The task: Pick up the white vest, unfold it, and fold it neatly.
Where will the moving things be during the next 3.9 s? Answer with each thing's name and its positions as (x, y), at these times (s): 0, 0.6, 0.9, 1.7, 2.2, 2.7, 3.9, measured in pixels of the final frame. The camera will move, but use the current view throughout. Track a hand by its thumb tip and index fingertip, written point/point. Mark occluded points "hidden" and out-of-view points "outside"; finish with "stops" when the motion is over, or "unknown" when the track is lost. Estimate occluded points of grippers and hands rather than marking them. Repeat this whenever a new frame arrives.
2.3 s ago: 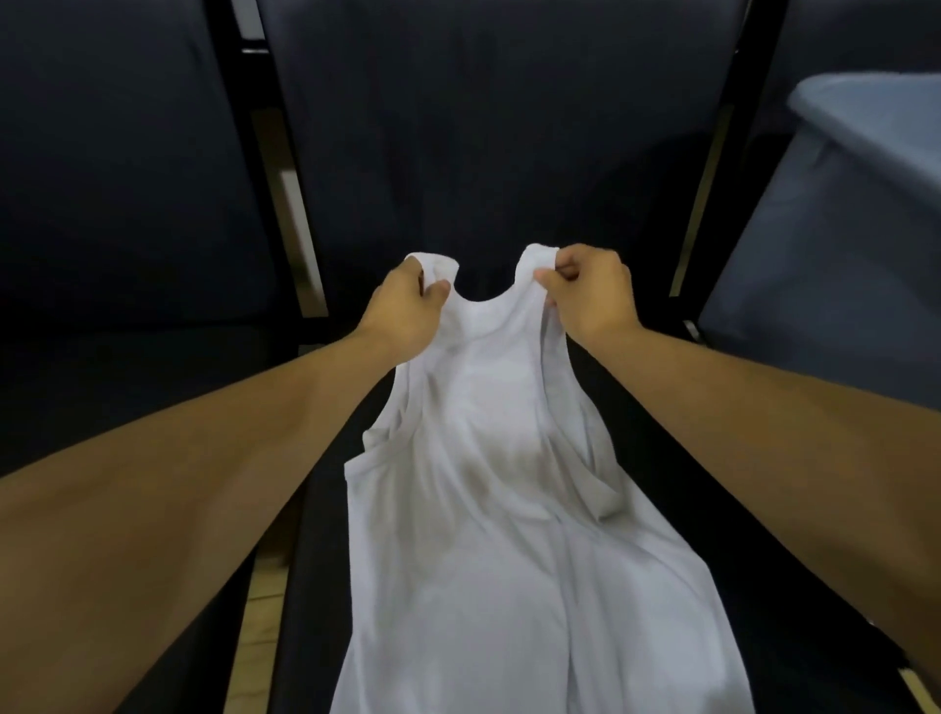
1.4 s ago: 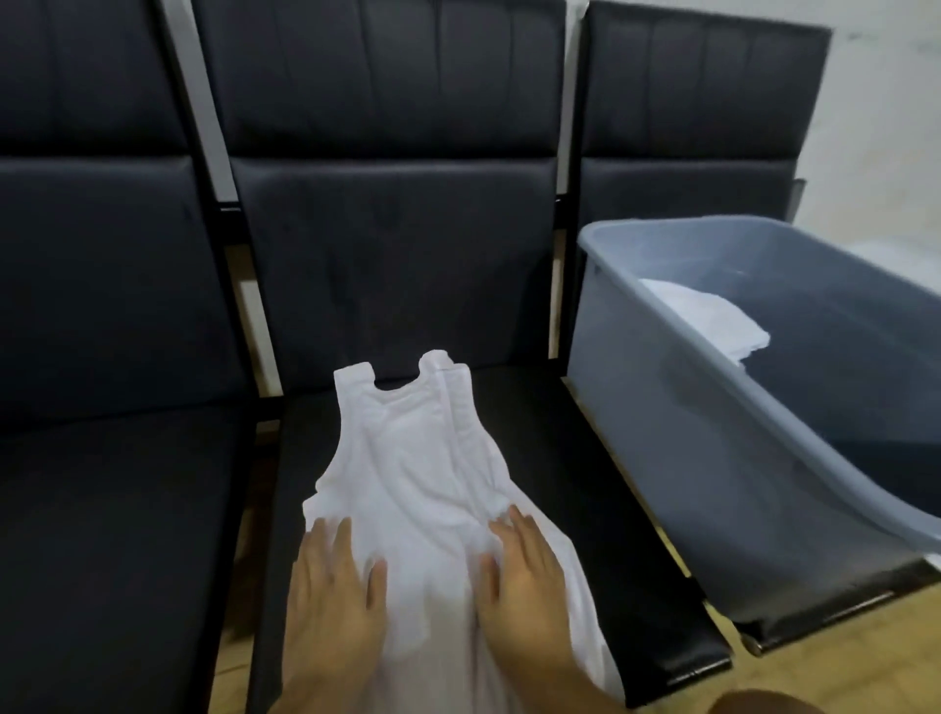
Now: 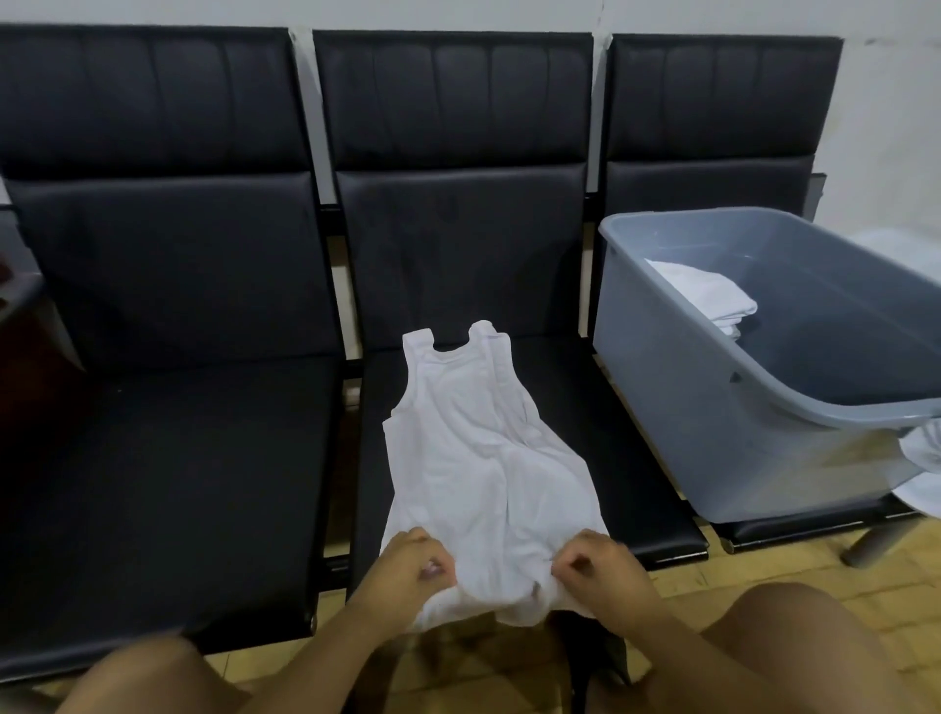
white vest: (482, 478) (481, 467) (480, 466) (476, 467) (479, 454) stops
left hand: (453, 574)/(454, 580) (449, 511)/(433, 508) (416, 566)/(439, 517) (390, 516)/(400, 527) (387, 539)/(367, 516) (379, 489)/(379, 462) (363, 517)/(373, 510)
right hand: (555, 566)/(556, 583) (585, 483)/(586, 481) (594, 605)/(547, 524) (614, 503)/(584, 498) (615, 449)/(623, 483) (596, 455)/(607, 483) (602, 520)/(606, 509)

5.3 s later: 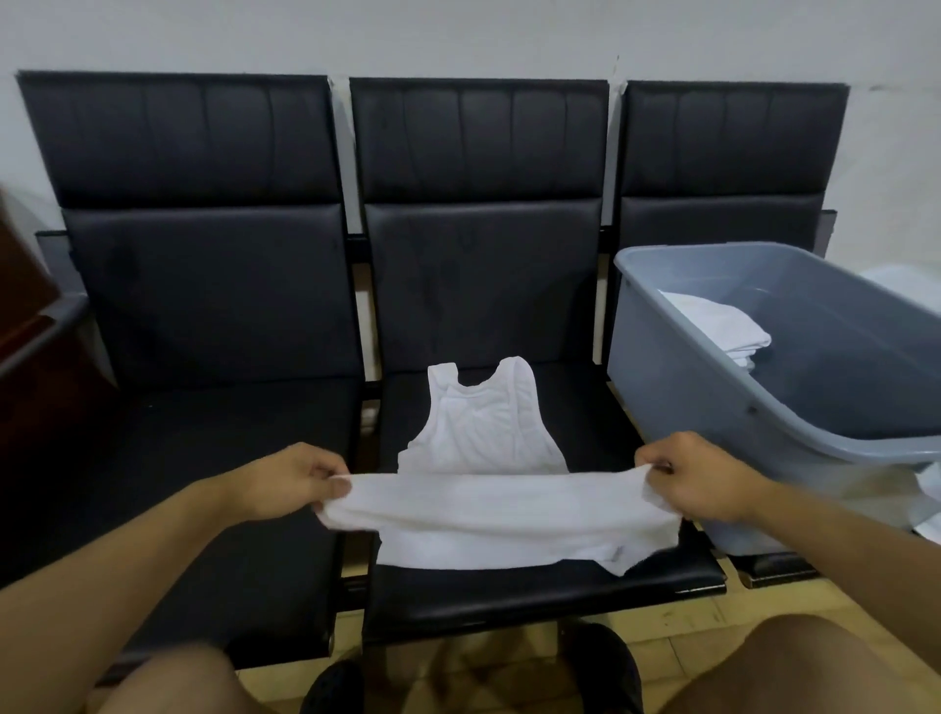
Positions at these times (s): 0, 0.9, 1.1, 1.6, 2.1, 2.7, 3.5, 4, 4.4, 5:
white vest: (493, 478) (493, 429) (494, 448) (495, 437) (504, 466) (490, 487) (486, 466) (490, 469) (488, 483) (480, 486)
left hand: (351, 484)/(353, 499) (388, 355)/(387, 360) (392, 367)/(392, 371) (505, 431)/(493, 423) (469, 468)/(487, 441) (412, 451)/(385, 440) (419, 420)/(416, 428) (419, 414)/(415, 398) (396, 425)/(398, 431) (471, 508)/(465, 500)
right hand: (665, 474)/(674, 488) (583, 330)/(575, 333) (566, 345)/(557, 349) (500, 402)/(489, 388) (528, 446)/(546, 427) (546, 457)/(591, 453) (544, 440)/(557, 449) (532, 424)/(552, 405) (529, 428)/(542, 411) (504, 474)/(492, 464)

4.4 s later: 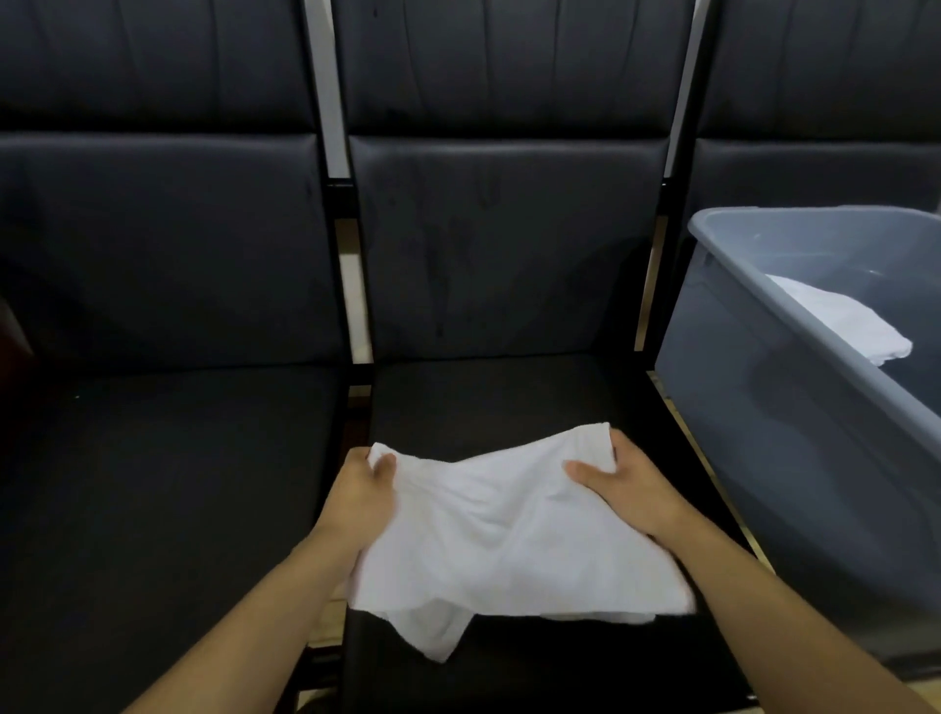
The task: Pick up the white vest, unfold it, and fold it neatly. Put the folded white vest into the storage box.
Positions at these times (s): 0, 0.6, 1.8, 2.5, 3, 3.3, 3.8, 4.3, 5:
white vest: (507, 533) (496, 532) (498, 559) (501, 582) (502, 573) (509, 574) (659, 412) outside outside
left hand: (385, 448)/(388, 452) (484, 568)/(476, 551) (452, 438)/(439, 414) (479, 635)/(452, 636) (461, 535)/(427, 545) (481, 537)/(468, 544) (659, 365)/(612, 361) outside outside
right hand: (566, 459)/(582, 431) (528, 516)/(511, 498) (515, 436)/(518, 426) (574, 542)/(557, 566) (535, 508)/(546, 499) (534, 537)/(553, 535) (695, 362)/(702, 373) outside outside

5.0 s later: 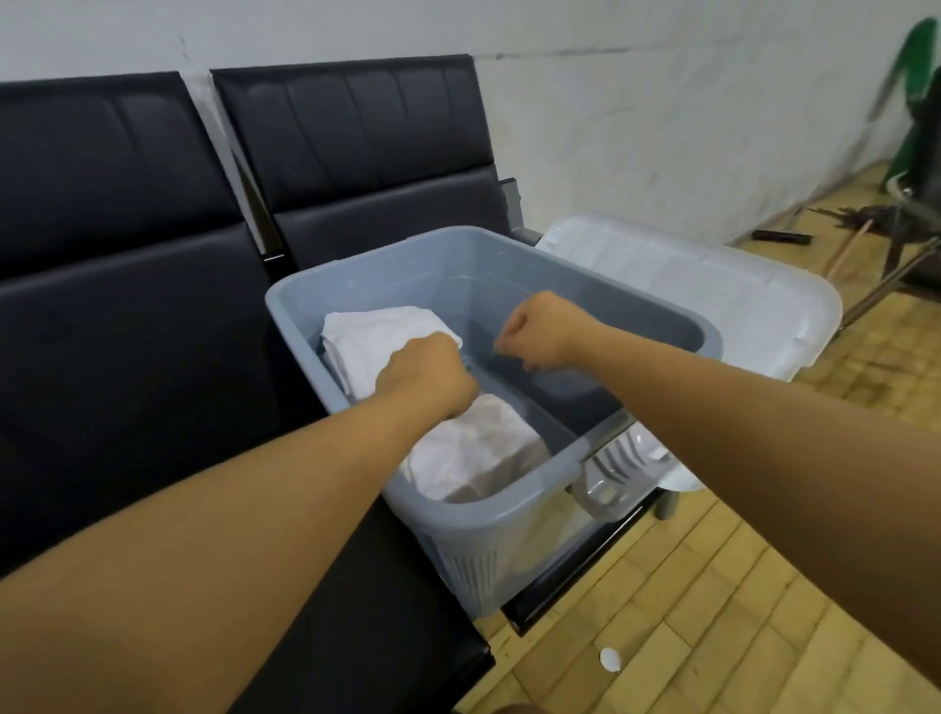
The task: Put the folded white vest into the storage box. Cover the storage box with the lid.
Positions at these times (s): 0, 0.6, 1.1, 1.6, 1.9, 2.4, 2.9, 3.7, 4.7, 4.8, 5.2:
white plastic box lid: (698, 302) (698, 302) (709, 305) (694, 243) (665, 161) (439, 216) (422, 291) (474, 333) (482, 322) (479, 339) (482, 339)
left hand: (457, 375)/(447, 377) (598, 298)/(607, 315) (599, 293)/(606, 313) (606, 278)/(616, 292) (546, 204)/(557, 238) (262, 183)/(292, 208) (316, 333)/(303, 318) (367, 353)/(349, 369) (401, 338)/(366, 313) stops
right hand: (503, 345)/(517, 356) (741, 359)/(798, 359) (730, 362)/(750, 372) (734, 294)/(722, 293) (726, 237)/(718, 226) (551, 270)/(514, 210) (606, 172)/(581, 202) (641, 282)/(644, 263) (666, 324)/(620, 320) (648, 411)/(629, 354) (579, 470)/(603, 416)

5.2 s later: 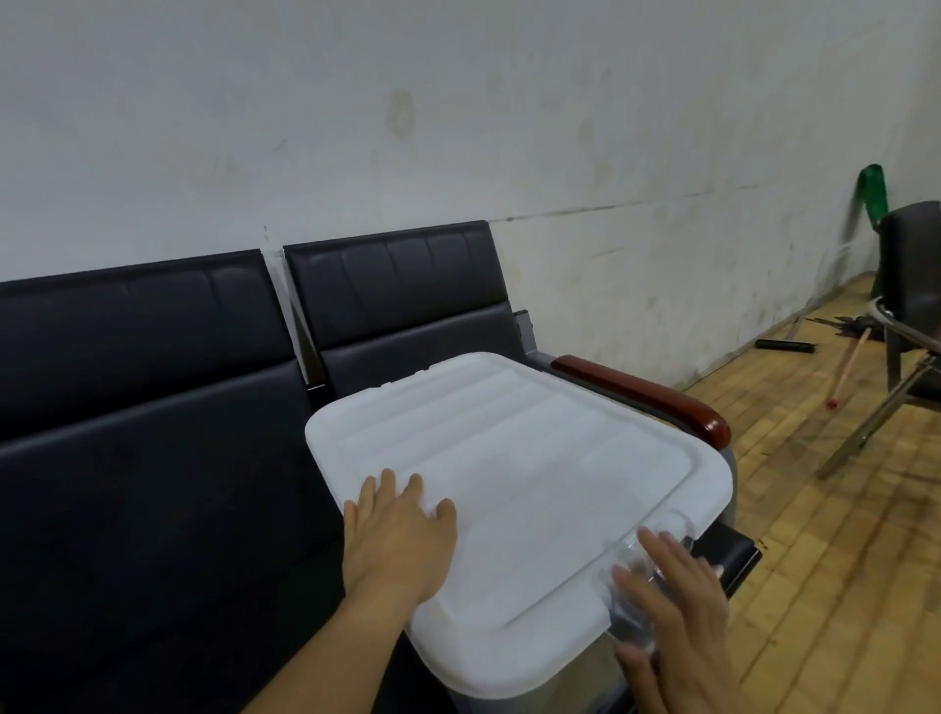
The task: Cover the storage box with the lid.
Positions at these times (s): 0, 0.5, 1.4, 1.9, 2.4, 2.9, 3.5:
white plastic box lid: (512, 493) (512, 493) (507, 495) (534, 503) stops
left hand: (439, 489)/(409, 461) (438, 494)/(407, 464) (438, 495)/(408, 467) (432, 459)/(403, 442) (393, 403)/(369, 388) (389, 408)/(369, 392) (389, 411)/(369, 394)
right hand: (607, 627)/(625, 567) (607, 552)/(590, 561) (586, 557)/(588, 568) (462, 460)/(460, 450) (397, 390)/(398, 374) (361, 380)/(388, 392) (362, 383)/(394, 386)

